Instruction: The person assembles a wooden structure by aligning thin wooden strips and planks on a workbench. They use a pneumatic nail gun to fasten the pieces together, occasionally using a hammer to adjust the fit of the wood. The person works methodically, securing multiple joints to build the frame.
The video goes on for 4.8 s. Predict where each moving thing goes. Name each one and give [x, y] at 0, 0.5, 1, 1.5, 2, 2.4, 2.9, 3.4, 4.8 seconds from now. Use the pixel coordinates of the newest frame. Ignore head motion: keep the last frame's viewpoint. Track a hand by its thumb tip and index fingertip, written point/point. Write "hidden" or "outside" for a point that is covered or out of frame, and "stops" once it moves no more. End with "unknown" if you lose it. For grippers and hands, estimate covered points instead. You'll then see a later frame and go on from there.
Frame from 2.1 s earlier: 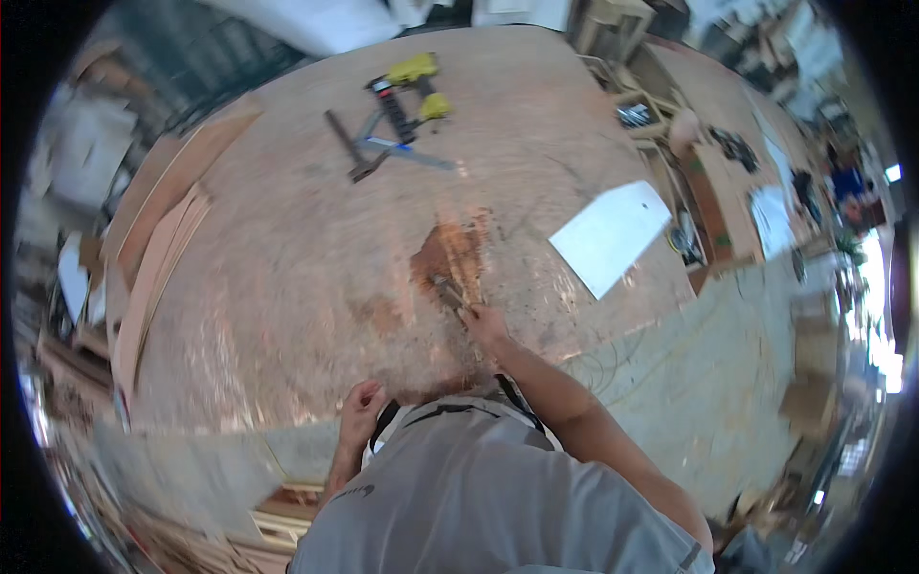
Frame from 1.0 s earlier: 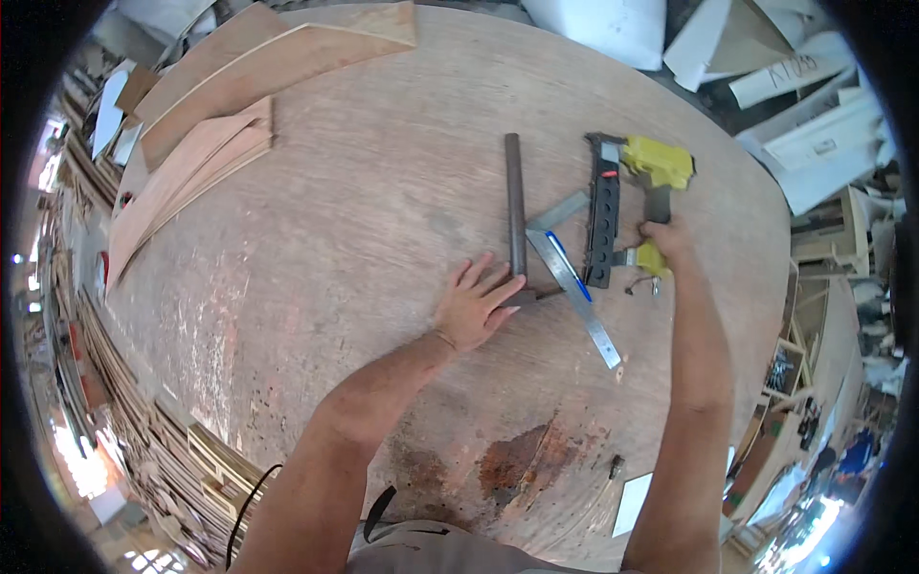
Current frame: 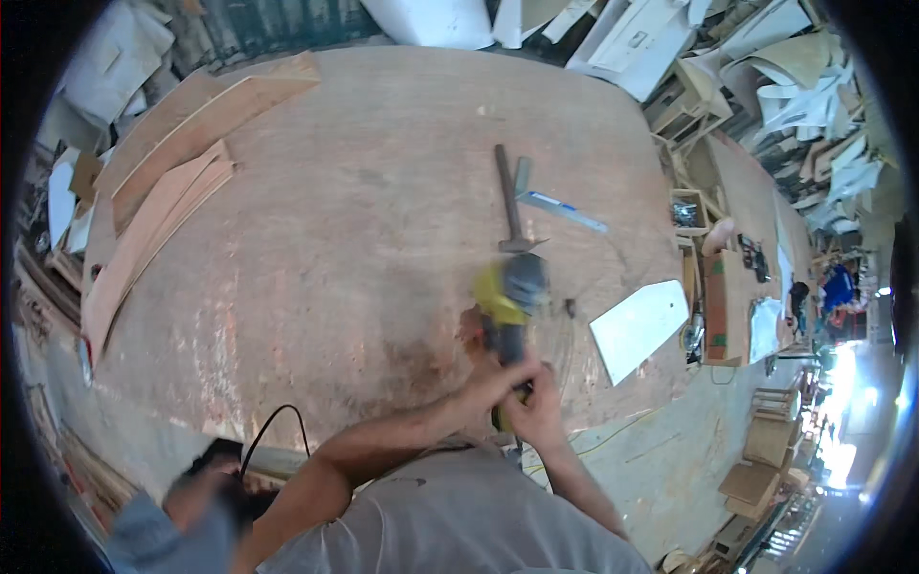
yellow-green pneumatic nail gun: [508, 316] [312, 400] [322, 444] [283, 459] [261, 413] [228, 412] [185, 438] [259, 399] [448, 348]
air hose with metal coupler: [570, 307] [538, 294] [506, 308] [415, 468] [349, 504] [290, 499] [249, 503] hidden [457, 425]
left hand: [532, 363]/[533, 366] [344, 376]/[346, 382] [337, 416]/[344, 419] [292, 425]/[304, 428] [282, 393]/[284, 399] [244, 396]/[251, 405] [195, 422]/[202, 429] [284, 406]/[282, 399] [107, 310]/[115, 307]
right hand: [512, 387]/[523, 367] [544, 293]/[551, 290] [492, 308]/[500, 303] [416, 462]/[405, 436] [356, 491]/[350, 470] [309, 488]/[309, 466] [267, 484]/[270, 472] [302, 460]/[307, 435] [242, 425]/[259, 415]

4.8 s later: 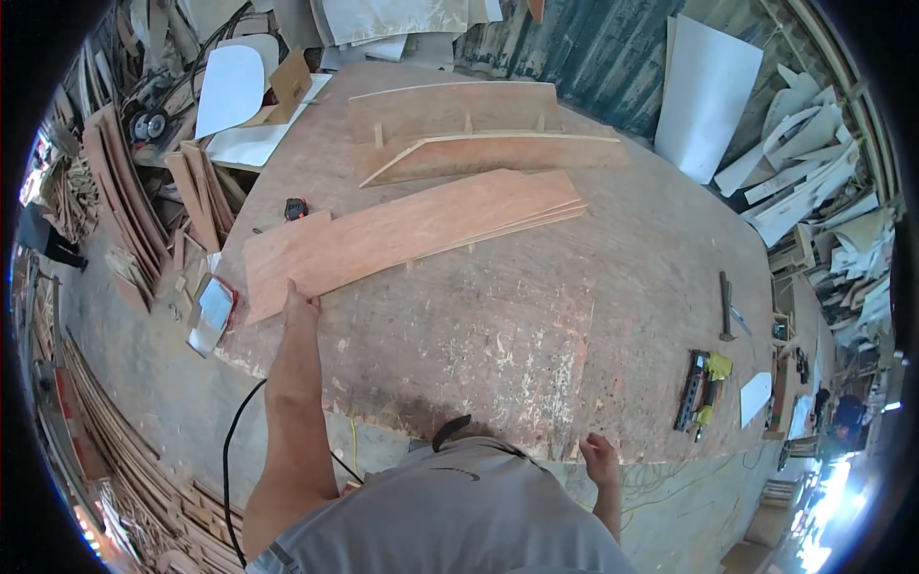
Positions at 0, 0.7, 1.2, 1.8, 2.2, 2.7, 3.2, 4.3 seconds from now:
plywood plank with angled ends: [428, 225] [442, 307] [625, 303] [656, 312] stops
plywood plank with angled ends: hidden [380, 252] [380, 252] [403, 225] [455, 246] [477, 270] [585, 280] [644, 208]
long notched plywood plank: [270, 261] [270, 261] [270, 261] [270, 261] [270, 261] [270, 261] [270, 261] [395, 245]
left hand: [288, 274]/[301, 275] [441, 388]/[451, 379] [447, 392]/[446, 379] [349, 247]/[323, 222] [364, 315]/[341, 290] [402, 368]/[389, 364] [533, 374]/[523, 357] [405, 279]/[393, 229]
right hand: [581, 445]/[590, 435] [496, 298]/[474, 302] [641, 316]/[638, 319] [579, 455]/[582, 450] [557, 436]/[558, 437] [462, 352]/[448, 360] [532, 347]/[510, 342] [542, 410]/[543, 407]

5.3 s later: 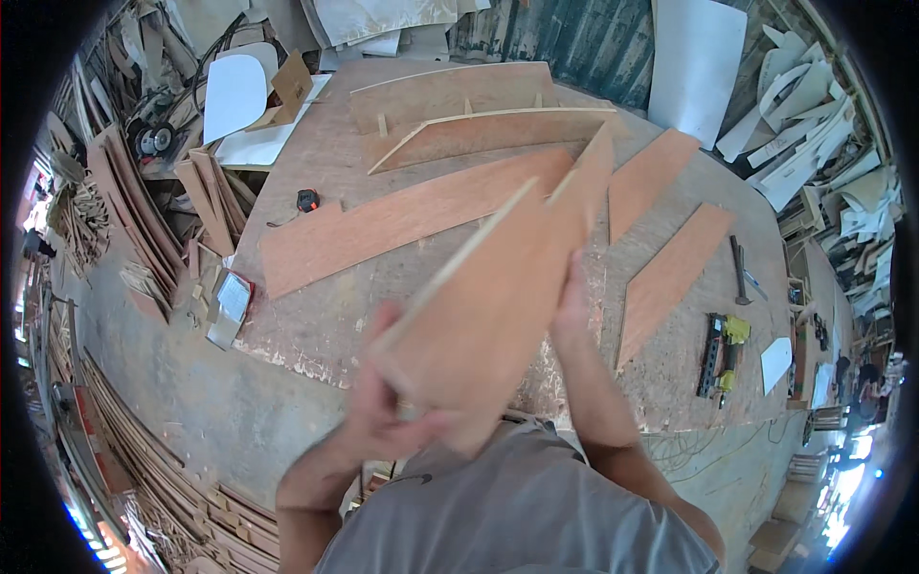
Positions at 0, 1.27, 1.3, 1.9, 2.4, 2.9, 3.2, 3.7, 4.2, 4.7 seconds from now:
long notched plywood plank: [514, 280] [649, 297] [649, 297] [663, 305] [595, 281] [514, 300] [527, 299] [568, 292] [603, 266] [615, 251]
left hand: [444, 410]/[404, 317] [592, 446]/[610, 372] [591, 445]/[608, 370] [607, 451]/[623, 374] [539, 418]/[523, 349] [327, 374]/[352, 363] [364, 375]/[360, 359] [403, 360]/[417, 356] [489, 312]/[511, 306] [550, 279]/[576, 277]
right hand: [576, 254]/[547, 244] [612, 256]/[597, 262] [613, 256]/[598, 262] [616, 263]/[599, 253] [601, 254]/[583, 243] [511, 307]/[517, 302] [526, 327]/[529, 319] [567, 303]/[572, 294] [653, 233]/[642, 223] [680, 215]/[662, 203]

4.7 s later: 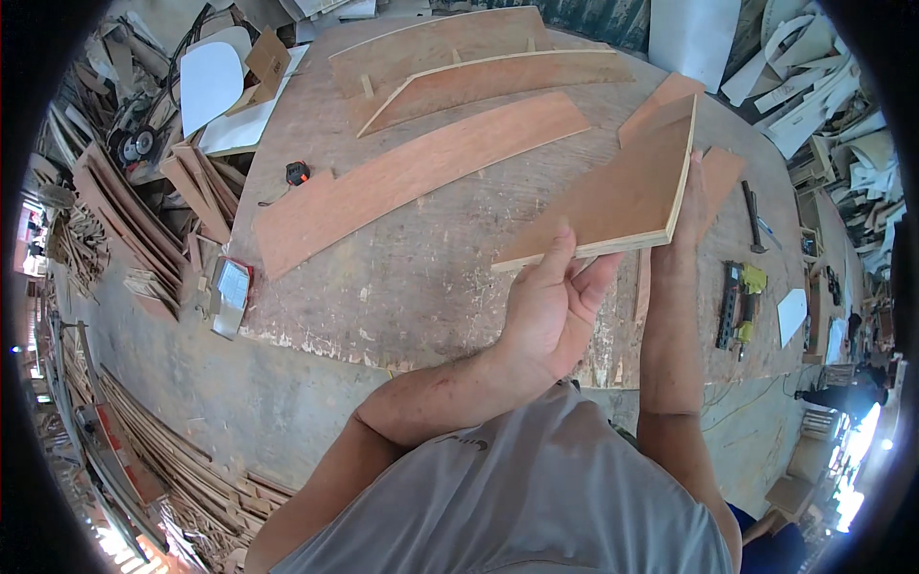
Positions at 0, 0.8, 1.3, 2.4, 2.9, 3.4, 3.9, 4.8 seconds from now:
plywood plank with angled ends: [714, 187] [714, 187] [710, 217] [724, 254] [672, 234] [533, 326] [455, 351] [298, 509]
long notched plywood plank: [632, 194] [519, 238] [511, 234] [539, 228] [521, 219] [514, 232] [425, 352] [571, 239]
left hand: [560, 229]/[589, 225] [314, 344]/[315, 339] [277, 293]/[279, 298] [332, 274]/[323, 286] [333, 263]/[334, 270] [332, 278]/[335, 285] [300, 415]/[309, 418] [301, 445]/[311, 427]
right hand: [697, 155]/[675, 142] [453, 286]/[452, 280] [630, 293]/[656, 299] [566, 322]/[597, 308] [610, 260]/[609, 231] [523, 288]/[530, 252] [459, 285]/[477, 267] [362, 405]/[373, 375]

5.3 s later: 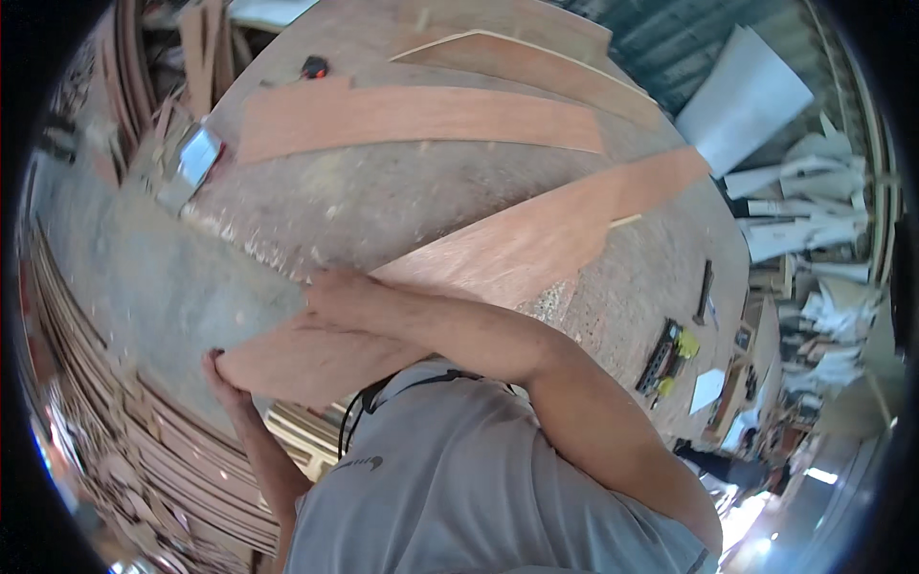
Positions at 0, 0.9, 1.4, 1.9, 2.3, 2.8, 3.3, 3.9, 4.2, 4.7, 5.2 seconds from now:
plywood plank with angled ends: [431, 309] [469, 303] [470, 308] [463, 309] [464, 315] [521, 327] [539, 359] [475, 374] [458, 395] [456, 388] [501, 380]
long notched plywood plank: [620, 224] [458, 269] [466, 272] [454, 276] [463, 275] hidden hidden [485, 331] [450, 347] [445, 343] [503, 338]
left hand: [207, 357]/[216, 350] [185, 359]/[194, 345] [184, 359]/[193, 346] [198, 352]/[199, 349] [188, 350]/[197, 347] [409, 275]/[397, 251] [480, 266]/[473, 246] [232, 317]/[218, 308] [217, 352]/[215, 354] [216, 347]/[215, 353] [197, 318]/[193, 333]
right hand: [303, 316]/[316, 298] [624, 215]/[638, 223] [620, 223]/[633, 222] [622, 224]/[629, 223] [626, 224]/[630, 229] [635, 273]/[634, 276] [645, 317]/[643, 320] [648, 338]/[643, 340] [657, 325]/[652, 339] stops

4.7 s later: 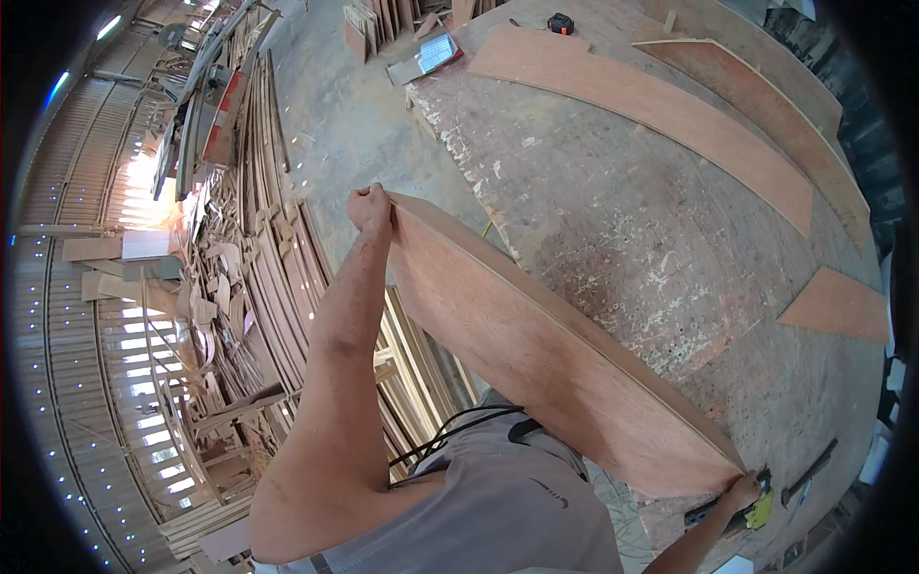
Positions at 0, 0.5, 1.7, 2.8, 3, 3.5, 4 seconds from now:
plywood plank with angled ends: [546, 359] [590, 386] [625, 393] [704, 452] [702, 448] stops
long notched plywood plank: [567, 311] [621, 348] hidden [723, 431] [720, 427] [716, 419] [716, 418]
left hand: [377, 186]/[373, 192] [378, 164]/[369, 176] [686, 481]/[733, 459] [677, 485]/[731, 465] [676, 485]/[727, 464] stops
right hand: [754, 469]/[744, 477] [753, 465]/[749, 474] [745, 447]/[744, 448] [730, 460]/[737, 458] [729, 461]/[737, 458] [725, 470]/[733, 466] [727, 472]/[734, 469]

